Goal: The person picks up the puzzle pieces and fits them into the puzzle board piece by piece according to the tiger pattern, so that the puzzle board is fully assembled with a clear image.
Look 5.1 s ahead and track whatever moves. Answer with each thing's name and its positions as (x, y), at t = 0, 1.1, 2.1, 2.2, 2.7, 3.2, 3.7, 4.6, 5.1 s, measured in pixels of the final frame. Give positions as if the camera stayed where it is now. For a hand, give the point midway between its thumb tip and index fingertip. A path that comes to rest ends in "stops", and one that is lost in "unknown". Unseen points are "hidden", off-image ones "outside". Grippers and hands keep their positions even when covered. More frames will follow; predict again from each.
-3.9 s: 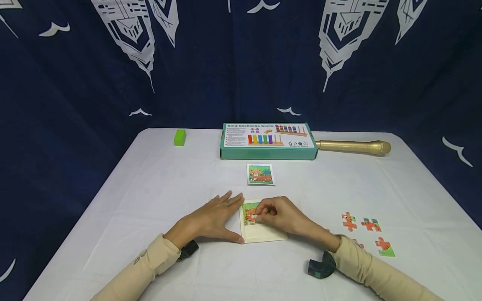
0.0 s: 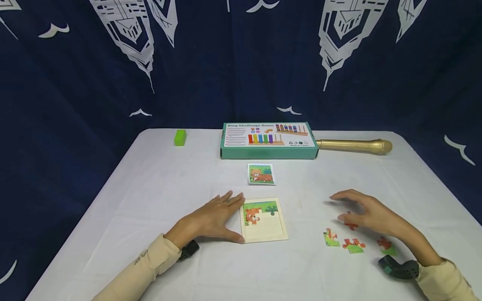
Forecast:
orange puzzle piece with tiger eye: (351, 223) (349, 219) (347, 214) (346, 212) (335, 206) (312, 198) (291, 197) (266, 213) (262, 218)
right hand: (339, 209) (352, 220) (351, 210) (352, 207) (344, 201) (320, 194) (299, 194) (275, 213) (271, 217)

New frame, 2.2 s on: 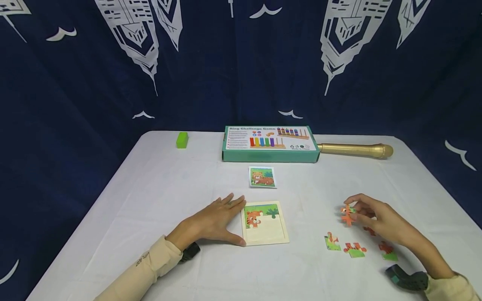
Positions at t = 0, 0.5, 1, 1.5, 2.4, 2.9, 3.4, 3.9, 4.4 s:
orange puzzle piece with tiger eye: (347, 215) (336, 209) (313, 200) (293, 199) (267, 215) (263, 220) stops
right hand: (353, 210) (345, 204) (322, 197) (300, 196) (276, 215) (272, 220) stops

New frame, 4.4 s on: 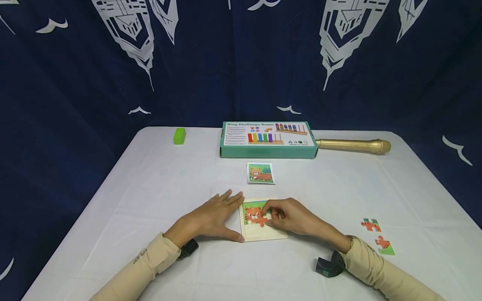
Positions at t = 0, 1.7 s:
right hand: (270, 220) (323, 199)

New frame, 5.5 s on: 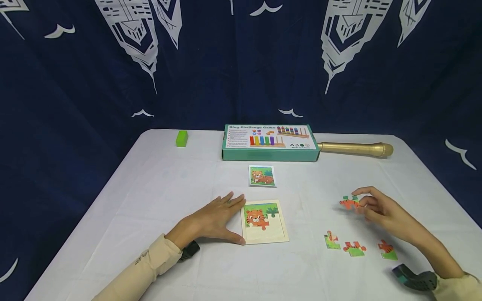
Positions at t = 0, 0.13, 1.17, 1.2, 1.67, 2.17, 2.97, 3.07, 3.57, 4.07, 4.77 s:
orange and teal puzzle piece: (350, 203) (343, 202) (288, 214) (287, 214) (277, 216) (273, 218) stops
right hand: (361, 203) (354, 201) (301, 212) (300, 212) (288, 214) (284, 216) (282, 219) stops

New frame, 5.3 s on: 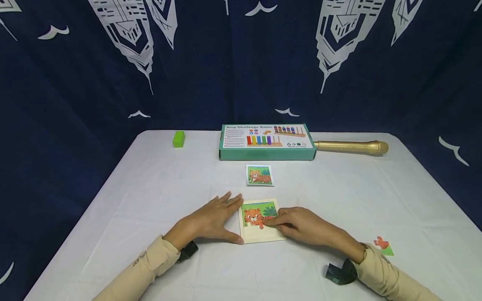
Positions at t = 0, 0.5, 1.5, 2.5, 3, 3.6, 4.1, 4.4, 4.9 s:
light green corner puzzle piece: hidden hidden (329, 238) (322, 225) (307, 208) (285, 202) (274, 206) (269, 207) (263, 212)
right hand: (275, 225) (280, 219) (335, 236) (326, 225) (312, 209) (292, 204) (281, 207) (279, 206) (272, 213)

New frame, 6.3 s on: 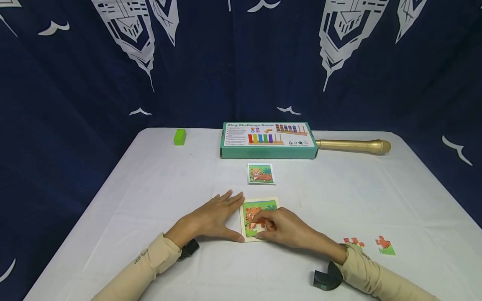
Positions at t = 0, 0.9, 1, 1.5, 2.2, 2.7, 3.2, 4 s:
right hand: (260, 231) (259, 235) (259, 235) (259, 235) (274, 225) (320, 223) (350, 234) (358, 245)

